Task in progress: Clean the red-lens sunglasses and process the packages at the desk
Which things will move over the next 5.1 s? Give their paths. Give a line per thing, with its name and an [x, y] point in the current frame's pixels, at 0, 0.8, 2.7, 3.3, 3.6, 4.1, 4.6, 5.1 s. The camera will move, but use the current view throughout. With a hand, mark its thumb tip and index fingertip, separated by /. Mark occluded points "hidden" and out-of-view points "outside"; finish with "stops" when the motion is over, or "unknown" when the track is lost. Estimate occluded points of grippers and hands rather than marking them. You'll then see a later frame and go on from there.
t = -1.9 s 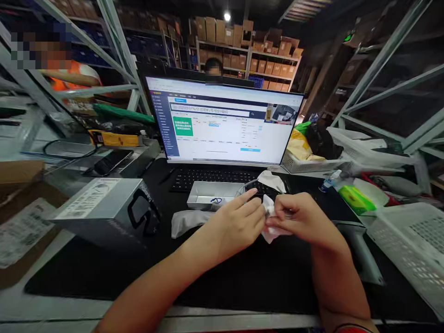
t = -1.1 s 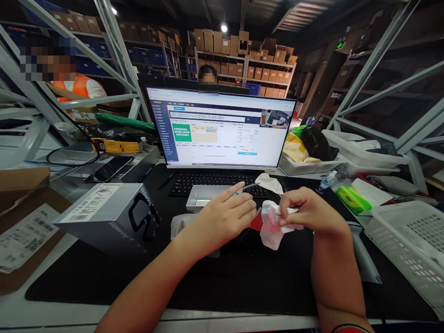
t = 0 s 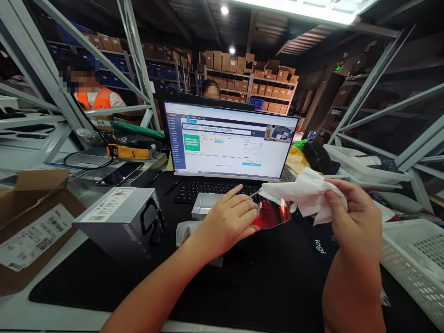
red-lens sunglasses: [261, 214] [249, 205] [267, 218] [263, 217] [266, 220] [265, 214] [257, 208] [252, 199]
white cleaning wipe: [307, 193] [279, 195] [277, 228] [275, 233] [278, 232] [291, 232] [271, 227] [255, 222]
left hand: [259, 225]/[258, 217] [259, 217]/[257, 217] [273, 234]/[268, 218] [271, 231]/[265, 219] [276, 236]/[270, 220] [269, 229]/[264, 217] [263, 222]/[259, 212] [253, 212]/[250, 208]
right hand: [326, 190]/[325, 181] [261, 219]/[247, 207] [274, 218]/[278, 212] [275, 209]/[274, 202] [281, 206]/[280, 200] [278, 206]/[280, 203] unknown

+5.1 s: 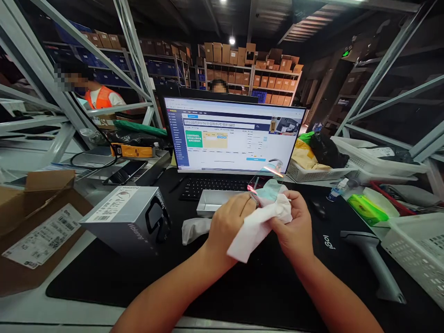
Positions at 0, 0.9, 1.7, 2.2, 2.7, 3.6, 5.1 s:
red-lens sunglasses: [258, 196] [272, 205] [259, 196] [273, 216] [265, 225] [267, 228] [265, 225]
white cleaning wipe: [262, 220] [294, 213] [315, 213] [351, 182] [295, 219] [283, 226] [282, 226]
left hand: [261, 210]/[257, 205] [266, 214]/[274, 207] [249, 205]/[260, 200] [259, 221]/[268, 220] [263, 227]/[261, 224] [265, 221]/[259, 228] [267, 223]/[262, 224]
right hand: [262, 217]/[279, 202] [290, 193]/[294, 192] [314, 201]/[339, 204] [343, 184]/[374, 162] [305, 237]/[299, 227] [275, 229]/[289, 228] [278, 226]/[287, 228]

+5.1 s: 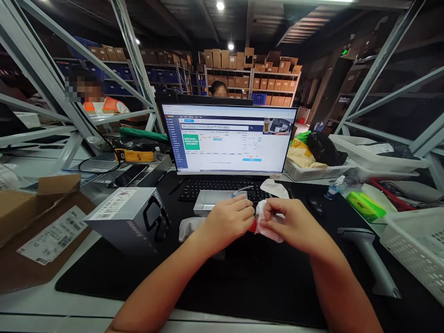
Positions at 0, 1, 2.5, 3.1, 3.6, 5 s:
red-lens sunglasses: [254, 220] [253, 210] [248, 196] [250, 195] [240, 195] [231, 190]
white cleaning wipe: [268, 220] [326, 189] [261, 204] [266, 198] [249, 200] [238, 194]
left hand: [255, 218]/[251, 220] [250, 213]/[248, 213] [249, 213]/[247, 196] [245, 210]/[249, 197] [244, 205]/[242, 195] [239, 212]/[235, 179]
right hand: [265, 221]/[274, 223] [333, 183]/[343, 182] [262, 191]/[265, 190] [257, 190]/[265, 190] [243, 203]/[251, 196] [229, 196]/[245, 199]

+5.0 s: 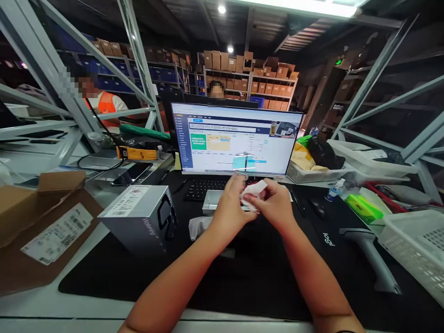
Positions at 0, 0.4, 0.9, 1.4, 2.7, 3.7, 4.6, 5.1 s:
red-lens sunglasses: [246, 189] [260, 191] [256, 212] [263, 214] [245, 183] [246, 192] [244, 192] [242, 193]
white cleaning wipe: [254, 193] [292, 190] [267, 206] [279, 212] [274, 182] [278, 186] [264, 185] [305, 172]
left hand: [252, 211]/[249, 179] [246, 211]/[249, 197] [248, 208]/[260, 201] [253, 208]/[261, 205] [238, 187]/[238, 177] [241, 193]/[244, 180] [237, 194]/[243, 179] [232, 191]/[238, 175]
right hand: [246, 195]/[261, 198] [279, 187]/[286, 185] [255, 211]/[269, 211] [263, 216]/[276, 217] [265, 184]/[270, 182] [260, 186]/[272, 191] [253, 190]/[266, 198] [311, 168]/[316, 170]

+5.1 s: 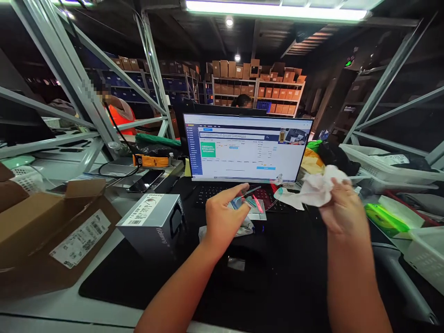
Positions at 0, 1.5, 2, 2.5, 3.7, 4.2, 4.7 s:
red-lens sunglasses: [253, 203] [263, 214] [264, 209] [252, 211] [278, 223] [273, 210] [255, 206]
white cleaning wipe: [321, 187] [345, 196] [307, 233] [311, 234] stops
small clear spray bottle: [353, 198] [353, 198] [353, 198] [353, 198] [353, 198] [353, 198] [361, 222]
left hand: [242, 201]/[249, 185] [249, 210]/[260, 194] [253, 207]/[259, 193] [258, 204]/[267, 199] [269, 218]/[279, 204] [270, 208]/[269, 197] [263, 196]/[266, 197]
right hand: [325, 179]/[330, 180] [343, 192]/[361, 192] [302, 223]/[308, 227] [312, 223]/[314, 225] [353, 210]/[352, 200] [352, 184]/[359, 184] unknown

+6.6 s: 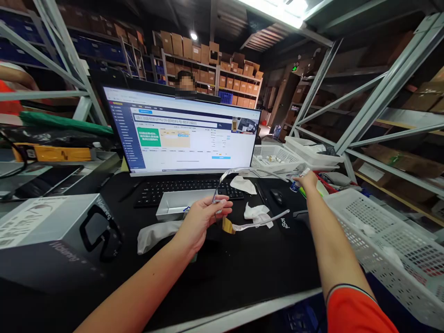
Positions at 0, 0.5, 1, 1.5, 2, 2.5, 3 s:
red-lens sunglasses: [223, 207] [214, 200] [218, 200] [214, 199] [201, 189] [207, 193] [205, 197]
white cleaning wipe: [258, 215] [258, 215] [251, 210] [193, 216] [178, 202] [203, 191] [204, 201]
small clear spray bottle: [315, 202] [301, 194] [288, 186] stops
left hand: [229, 198]/[228, 198] [221, 191]/[220, 193] [216, 199]/[216, 192] [211, 201]/[212, 190] [198, 196]/[199, 182] [201, 199]/[207, 188] [195, 197]/[202, 183]

